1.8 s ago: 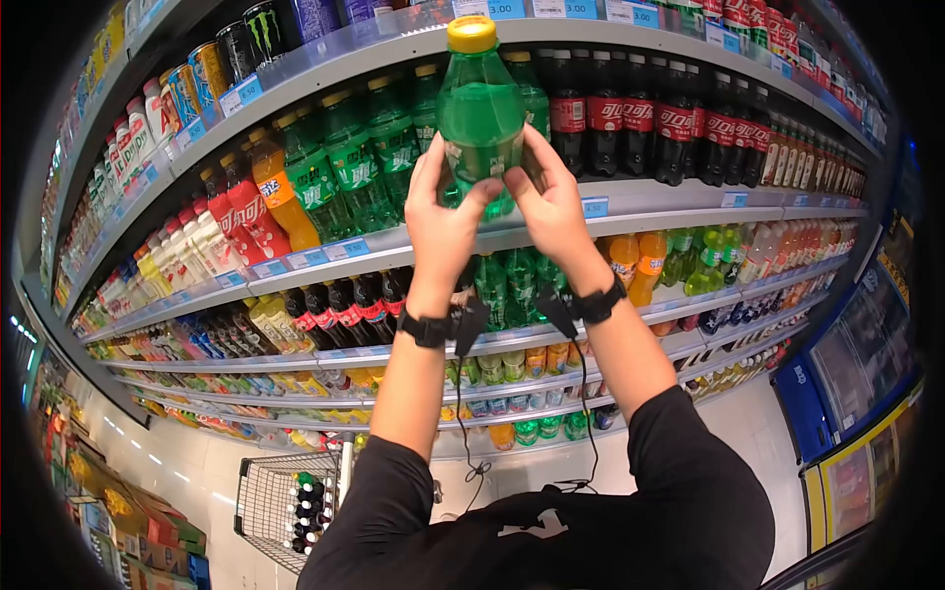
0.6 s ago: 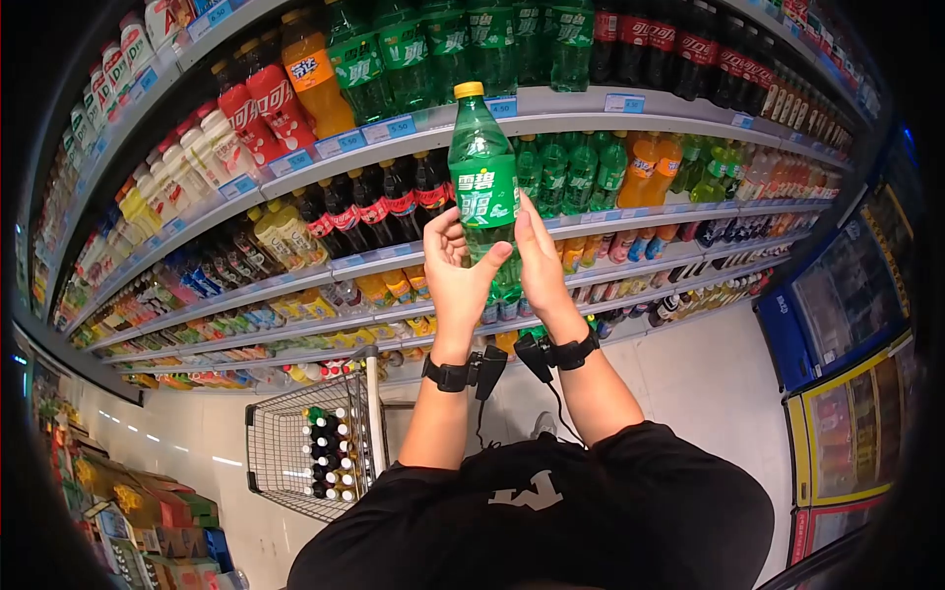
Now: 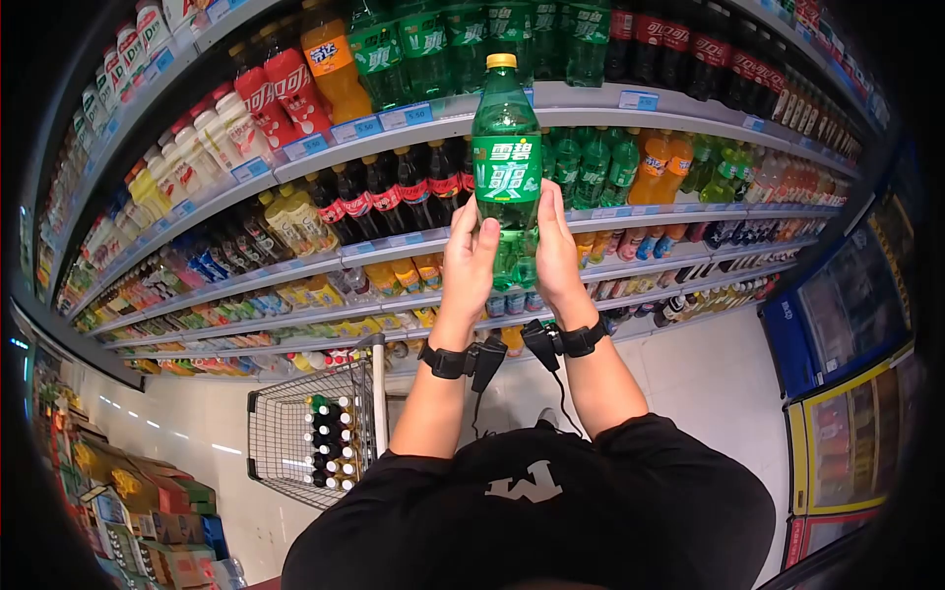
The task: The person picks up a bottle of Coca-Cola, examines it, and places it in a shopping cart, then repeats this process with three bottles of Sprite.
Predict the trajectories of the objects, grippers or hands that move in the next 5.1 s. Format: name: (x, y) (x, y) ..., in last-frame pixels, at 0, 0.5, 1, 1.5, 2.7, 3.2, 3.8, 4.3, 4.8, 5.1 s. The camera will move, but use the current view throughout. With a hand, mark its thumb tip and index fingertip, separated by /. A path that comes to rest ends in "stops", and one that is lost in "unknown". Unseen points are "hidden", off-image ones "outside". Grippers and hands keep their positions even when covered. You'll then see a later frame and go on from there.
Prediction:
green Sprite bottle with yellow cap: (506, 170) (493, 164) (494, 165) (492, 167) (498, 171) (494, 174) (452, 183) (393, 254) (290, 346) (241, 392)
left hand: (494, 219)/(484, 187) (507, 216)/(485, 183) (478, 215)/(466, 190) (462, 211)/(480, 191) (496, 231)/(486, 202) (497, 240)/(473, 203) (453, 237)/(432, 217) (420, 290)/(385, 275) (326, 368)/(291, 366) (270, 422)/(245, 411)
right hand: (550, 192)/(525, 177) (520, 196)/(525, 162) (503, 208)/(497, 175) (513, 206)/(519, 164) (501, 224)/(515, 173) (498, 227)/(510, 179) (481, 226)/(469, 175) (423, 286)/(397, 236) (319, 355)/(296, 316) (269, 411)/(249, 369)

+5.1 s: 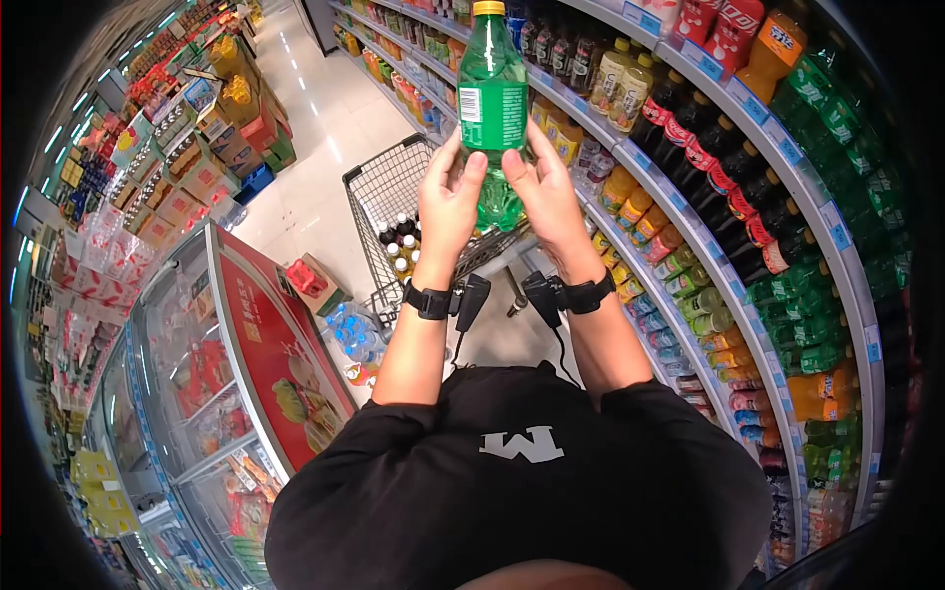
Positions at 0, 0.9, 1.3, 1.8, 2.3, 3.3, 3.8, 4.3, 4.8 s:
green Sprite bottle with yellow cap: (493, 114) (343, 145) (349, 105) (398, 103) (422, 153) (435, 177) (435, 180) (435, 180) (401, 184)
left hand: (484, 157)/(466, 128) (362, 165)/(358, 145) (370, 133)/(354, 112) (410, 130)/(398, 107) (434, 171)/(425, 159) (446, 189)/(439, 181) (440, 195)/(435, 186) (433, 192)/(431, 191) (402, 193)/(400, 186)
right hand: (505, 150)/(518, 110) (362, 157)/(356, 143) (366, 128)/(362, 105) (403, 117)/(395, 93) (423, 154)/(422, 148) (441, 177)/(437, 172) (441, 178)/(436, 174) (442, 180)/(436, 176) (407, 184)/(402, 180)

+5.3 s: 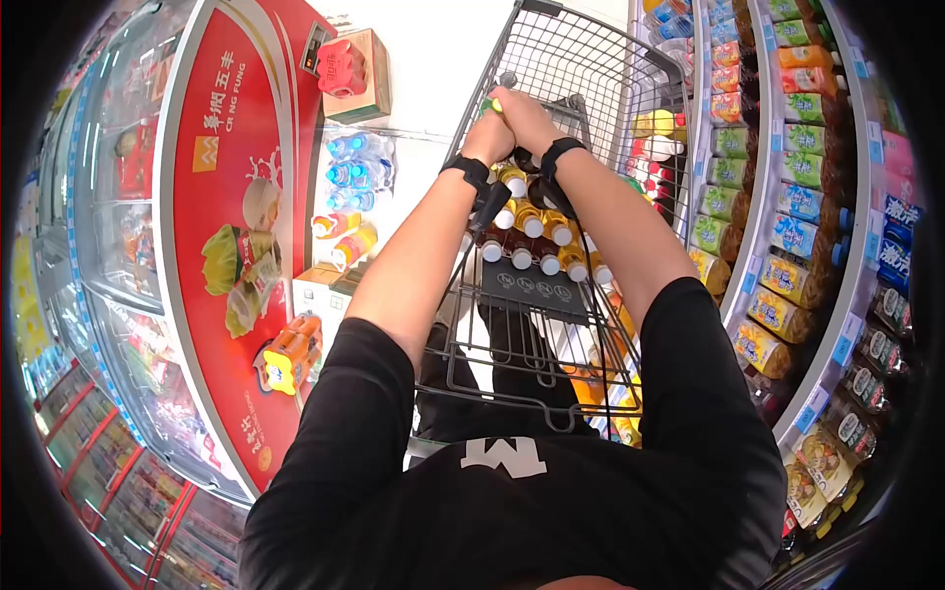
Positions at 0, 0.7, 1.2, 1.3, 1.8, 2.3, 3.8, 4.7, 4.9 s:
green Sprite bottle with yellow cap: (492, 109) (509, 112) (535, 128) (536, 122) (518, 116) (510, 110) (516, 139) stops
left hand: (506, 128)/(496, 117) (508, 145)/(505, 128) (316, 236)/(326, 225) (316, 247)/(327, 239) (418, 148)/(425, 146) (498, 105)/(508, 92) (336, 364)/(333, 367) (496, 411)/(487, 407) (569, 496)/(567, 486)
right hand: (498, 111)/(495, 101) (532, 119)/(526, 85) (552, 130)/(567, 114) (557, 122)/(570, 117) (511, 113)/(513, 99) (508, 113)/(508, 95) (621, 518)/(628, 506) outside/(575, 589) outside

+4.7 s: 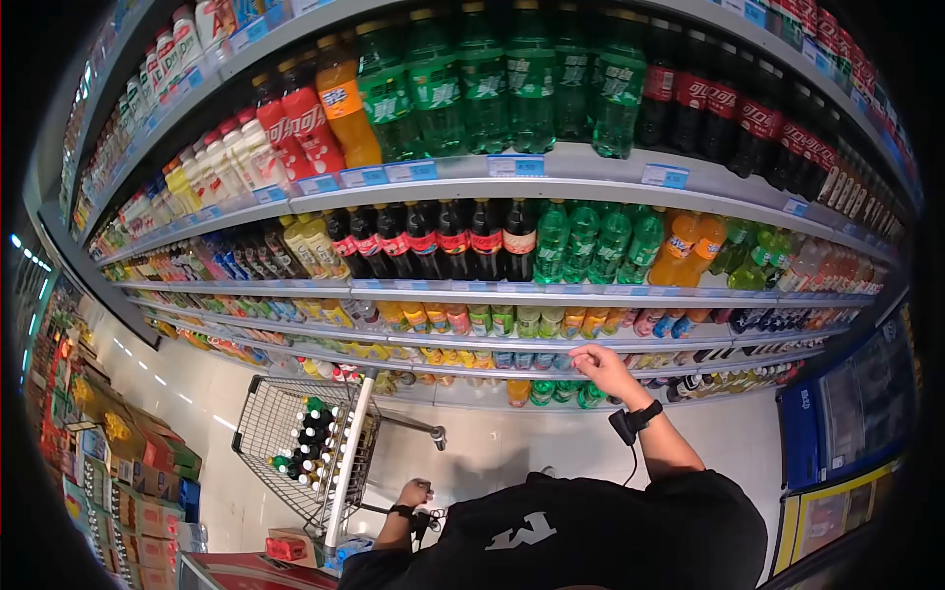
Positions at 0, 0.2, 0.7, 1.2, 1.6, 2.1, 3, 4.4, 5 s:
green Sprite bottle with yellow cap: (619, 86) (619, 86) (619, 86) (620, 81) (631, 80) (601, 139) (513, 215) (502, 216) (523, 216)
left hand: (428, 481)/(431, 487) (443, 421)/(443, 423) (562, 172)/(563, 154) (617, 98)/(596, 95) (630, 112)/(607, 66) (601, 189)/(557, 117) (509, 263)/(492, 227) (459, 258)/(492, 241) (502, 265)/(499, 241)
right hand: (576, 361)/(571, 355) (598, 325)/(593, 318) (656, 142)/(652, 128) (622, 107)/(639, 106) (642, 119)/(660, 76) (613, 178)/(625, 132) (532, 243)/(541, 202) (509, 262)/(522, 215) (529, 264)/(551, 215)

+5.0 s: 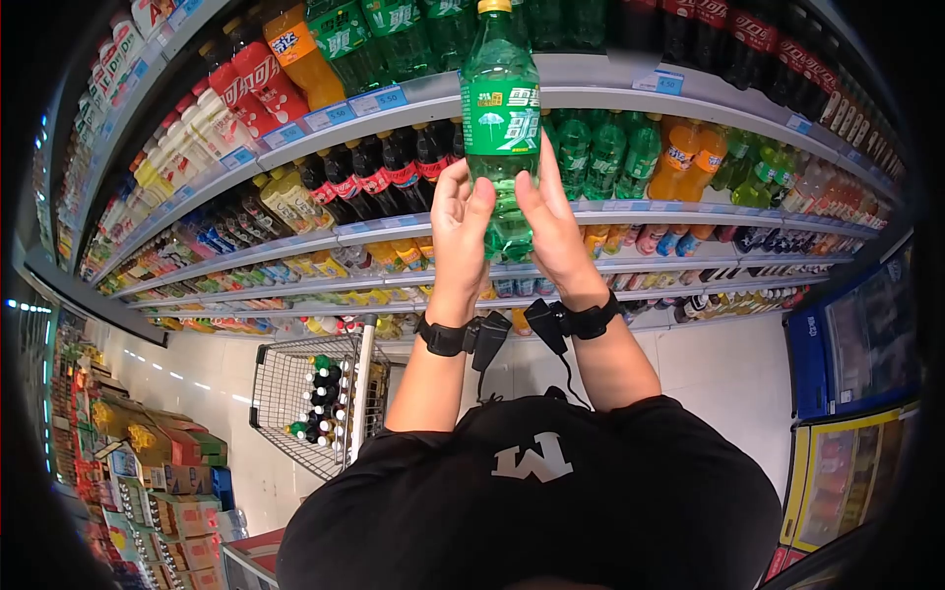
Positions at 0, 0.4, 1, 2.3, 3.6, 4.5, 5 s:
green Sprite bottle with yellow cap: (502, 125) (524, 127) (501, 151) (198, 410) (190, 437) (204, 431) (220, 404)
left hand: (484, 180)/(479, 156) (491, 175)/(505, 156) (499, 198)/(497, 173) (198, 454)/(197, 424) (196, 465)/(193, 444) (227, 438)/(196, 428) (228, 408)/(209, 402)
right hand: (515, 174)/(534, 121) (520, 173)/(548, 110) (528, 192)/(539, 128) (208, 449)/(189, 388) (188, 445)/(179, 418) (184, 436)/(165, 429) (212, 409)/(200, 401)

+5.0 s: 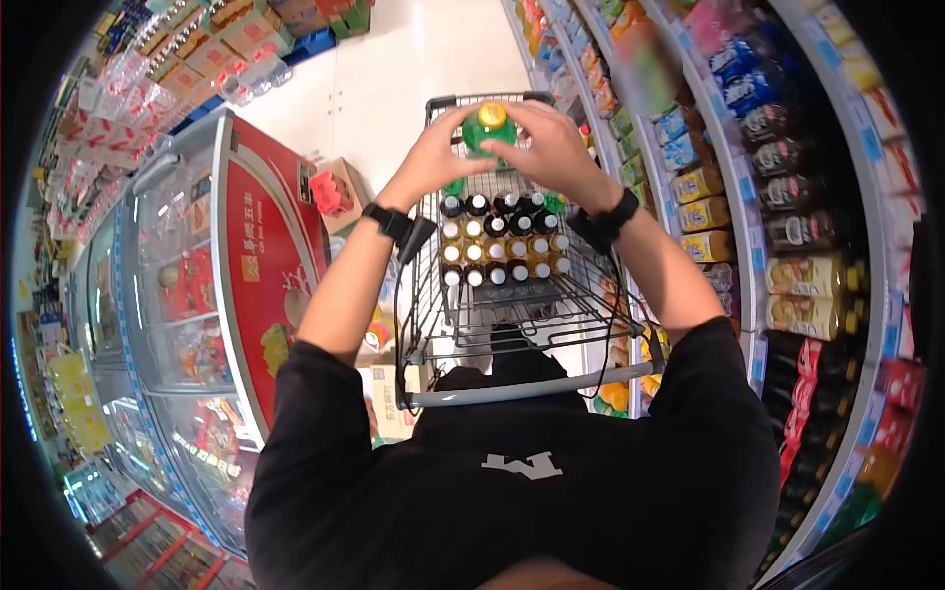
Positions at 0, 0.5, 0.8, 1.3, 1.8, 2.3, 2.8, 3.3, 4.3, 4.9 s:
green Sprite bottle with yellow cap: (489, 130) (477, 165) (478, 179) (472, 181) (473, 183) (473, 183) (473, 183) (473, 183) (473, 183) hidden
left hand: (494, 163)/(485, 105) (474, 179)/(468, 156) (470, 191)/(464, 178) (459, 190)/(460, 169) (448, 168)/(449, 159) (355, 302)/(351, 291) (383, 326)/(384, 317) (490, 390)/(488, 370) unknown
right hand: (491, 147)/(492, 105) (476, 170)/(473, 152) (476, 184)/(473, 168) (472, 188)/(470, 169) (484, 186)/(479, 165) (568, 266)/(568, 242) (631, 417)/(636, 402) (661, 512)/(668, 501) unknown

